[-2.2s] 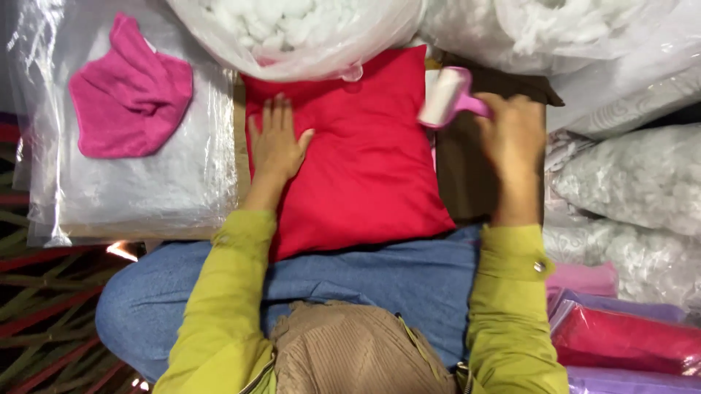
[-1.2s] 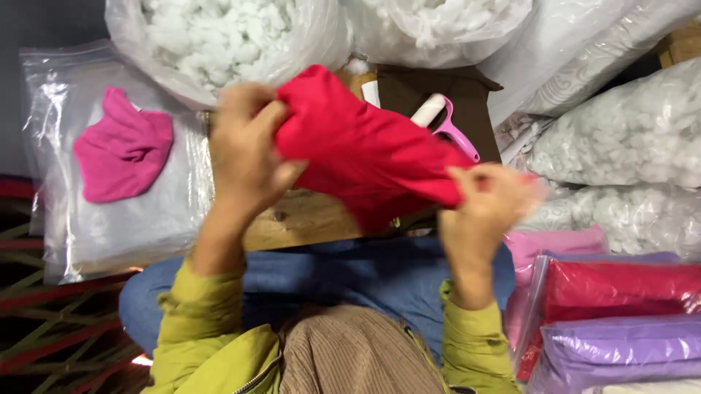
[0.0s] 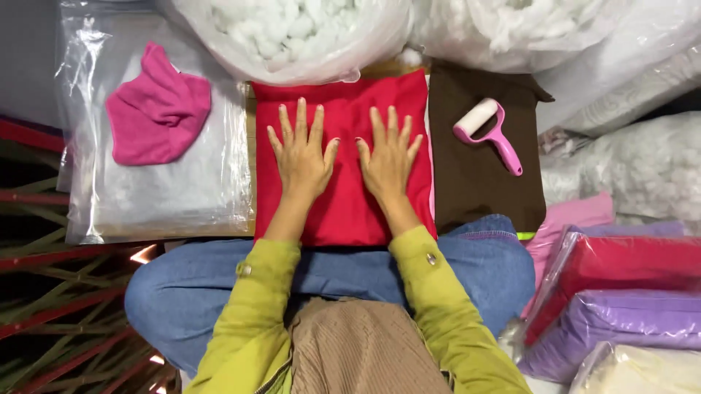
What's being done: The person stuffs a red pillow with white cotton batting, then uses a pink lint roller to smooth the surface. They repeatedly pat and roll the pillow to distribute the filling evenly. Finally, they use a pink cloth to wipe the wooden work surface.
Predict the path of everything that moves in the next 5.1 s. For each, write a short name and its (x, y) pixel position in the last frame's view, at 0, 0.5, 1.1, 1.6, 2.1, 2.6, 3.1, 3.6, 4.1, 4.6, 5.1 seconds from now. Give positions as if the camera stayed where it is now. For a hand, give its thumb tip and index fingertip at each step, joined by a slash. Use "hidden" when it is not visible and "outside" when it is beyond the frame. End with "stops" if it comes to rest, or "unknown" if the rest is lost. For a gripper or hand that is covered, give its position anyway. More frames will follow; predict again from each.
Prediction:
red pillow: (343, 161) (340, 157) (352, 152) (350, 161) (352, 151) (357, 149) (354, 156) (351, 141) (353, 155) (346, 143) (355, 147)
pink lint roller: (489, 130) (489, 130) (449, 114) (436, 132) (449, 121) (449, 121) (449, 121) (449, 121) (449, 121) (449, 121) (460, 112)
left hand: (336, 139)/(320, 107) (325, 147)/(311, 120) (328, 154)/(308, 124) (312, 146)/(296, 121) (318, 142)/(303, 113) (335, 131)/(327, 103) (333, 144)/(325, 118) (363, 164)/(350, 131) (335, 156)/(324, 132) (332, 117)/(324, 93) (320, 152)/(303, 124)
right hand: (357, 142)/(373, 111) (350, 146)/(357, 118) (461, 137)/(469, 128) (428, 148)/(451, 125) (356, 138)/(369, 108) (358, 107)/(371, 79) (367, 144)/(377, 118) (386, 157)/(396, 128) (367, 154)/(372, 129) (381, 107)/(381, 94) (454, 146)/(469, 137)

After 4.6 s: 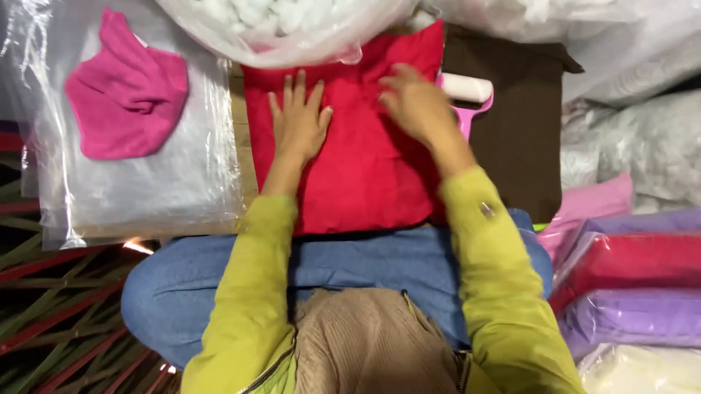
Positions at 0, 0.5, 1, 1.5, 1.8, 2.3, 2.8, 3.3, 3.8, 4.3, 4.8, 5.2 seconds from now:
pink lint roller: (466, 105) (469, 113) (400, 202) (394, 195) (375, 154) (391, 109) (456, 65) (407, 185) (413, 202) (439, 149) (413, 106) (411, 81)
left hand: (330, 109)/(321, 83) (318, 149)/(299, 119) (342, 164)/(326, 133) (323, 174)/(308, 145) (326, 133)/(308, 103) (312, 137)/(299, 109) (322, 118)/(302, 88) (336, 165)/(317, 135) (337, 162)/(318, 135) (313, 166)/(291, 142) (331, 141)/(316, 112) (313, 108)/(293, 83)
right hand: (383, 99)/(383, 84) (460, 144)/(475, 134) (425, 208)/(421, 187) (415, 196)/(407, 181) (404, 161)/(398, 143) (415, 119)/(411, 102) (473, 88)/(476, 66) (433, 189)/(426, 173) (432, 195)/(426, 184) (455, 143)/(454, 134) (435, 115)/(433, 96) (436, 92)/(432, 72)

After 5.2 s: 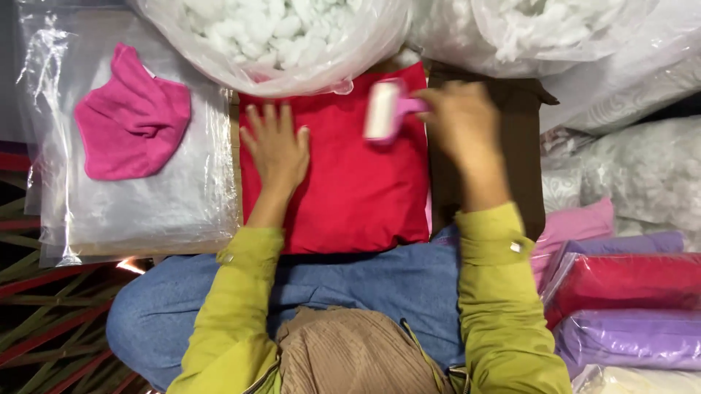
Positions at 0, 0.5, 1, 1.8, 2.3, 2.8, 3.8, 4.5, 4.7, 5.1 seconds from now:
red pillow: (334, 164) (329, 159) (330, 158) (329, 160) (327, 157) (333, 162) (327, 155) (330, 160) (329, 157) (322, 156)
pink lint roller: (396, 109) (389, 118) (453, 145) (443, 172) (357, 155) (418, 125) (372, 129) (373, 187) (457, 151) (448, 139)
left hand: (305, 130)/(286, 107) (314, 134)/(291, 107) (298, 163)/(269, 140) (312, 182)/(283, 153) (321, 143)/(294, 114) (299, 138)/(268, 117) (323, 137)/(298, 110) (327, 176)/(304, 148) (283, 172)/(251, 152) (272, 168)/(240, 150)
right hand: (424, 117)/(420, 97) (414, 127)/(410, 108) (476, 157)/(476, 139) (472, 185)/(469, 167) (390, 162)/(382, 145) (446, 130)/(445, 114) (403, 137)/(398, 120) (405, 193)/(399, 177) (474, 165)/(473, 147) (471, 152)/(473, 133)

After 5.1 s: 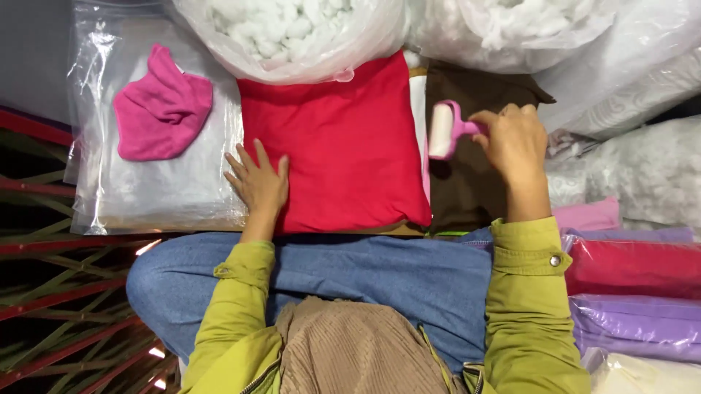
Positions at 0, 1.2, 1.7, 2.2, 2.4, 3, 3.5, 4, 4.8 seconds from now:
red pillow: (333, 149) (349, 147) (337, 153) (329, 149) (334, 147) (343, 149) (337, 144) (327, 139) (336, 152)
pink lint roller: (453, 129) (411, 102) (373, 173) (425, 178) (396, 168) (424, 120) (469, 89) (469, 128) (469, 128)
left hand: (286, 159)/(257, 142) (307, 116)/(285, 96) (340, 168)/(326, 142) (308, 181)/(290, 154) (320, 163)/(296, 137) (306, 140)/(289, 116) (317, 137)/(296, 114) (326, 145)/(308, 118) (328, 141)/(313, 118)
right hand: (476, 141)/(478, 122) (440, 108)/(448, 91) (403, 175)/(396, 161) (446, 180)/(444, 168) (425, 174)/(420, 159) (446, 125)/(446, 112) (491, 108)/(494, 88) (357, 142)/(364, 117) (354, 126)/(363, 103)

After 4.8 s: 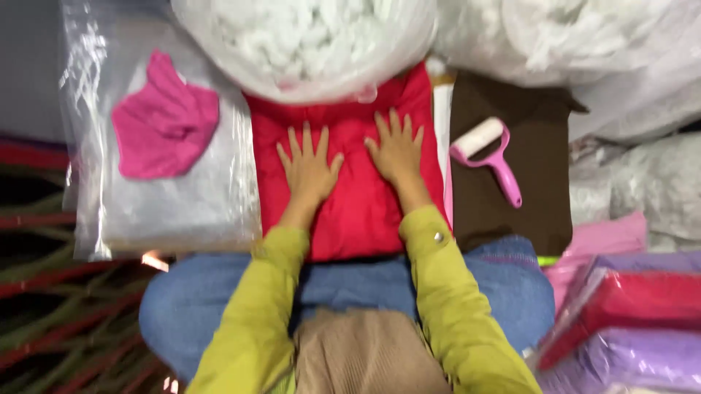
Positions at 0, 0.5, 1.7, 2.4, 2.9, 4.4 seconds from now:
red pillow: (348, 166) (346, 155) (457, 241) (376, 201) (354, 196) (355, 186)
pink lint roller: (489, 153) (489, 153) (489, 153) (489, 153) (489, 153) (411, 161)
left hand: (341, 156)/(325, 130) (374, 151)/(393, 104) (330, 222)/(373, 197) (307, 312)/(317, 266) (345, 199)/(335, 171) (323, 175)/(306, 150)
right hand: (368, 140)/(377, 115) (399, 151)/(386, 147) (545, 263)/(553, 259) (435, 296)/(421, 252) (363, 194)/(373, 166) (428, 185)/(433, 165)

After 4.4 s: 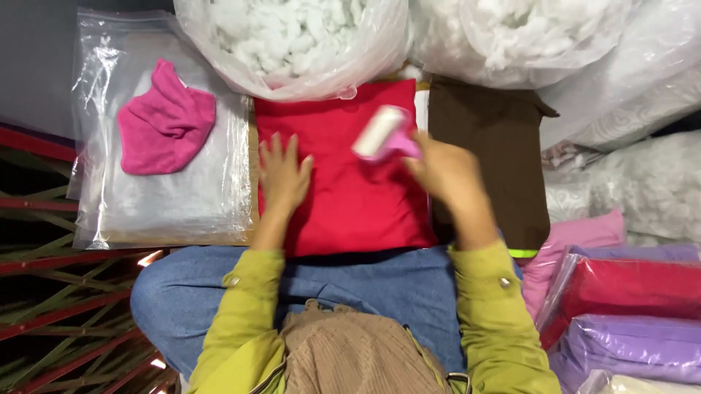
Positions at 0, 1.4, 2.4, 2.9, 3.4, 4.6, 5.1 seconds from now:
red pillow: (343, 171) (337, 161) (326, 153) (339, 159) (341, 158) (333, 150) (340, 164)
pink lint roller: (393, 139) (444, 159) (395, 105) (442, 94) (379, 133) (418, 176) (441, 123)
left hand: (311, 159)/(294, 137) (346, 217)/(332, 178) (332, 132)/(326, 111) (315, 128)/(302, 104) (331, 157)/(320, 132) (309, 173)/(295, 148) (340, 180)/(327, 152)
right hand: (410, 162)/(415, 144) (471, 172)/(472, 153) (422, 119)/(425, 105) (464, 116)/(471, 99) (409, 145)/(405, 127) (442, 177)/(438, 163) (465, 141)/(466, 121)

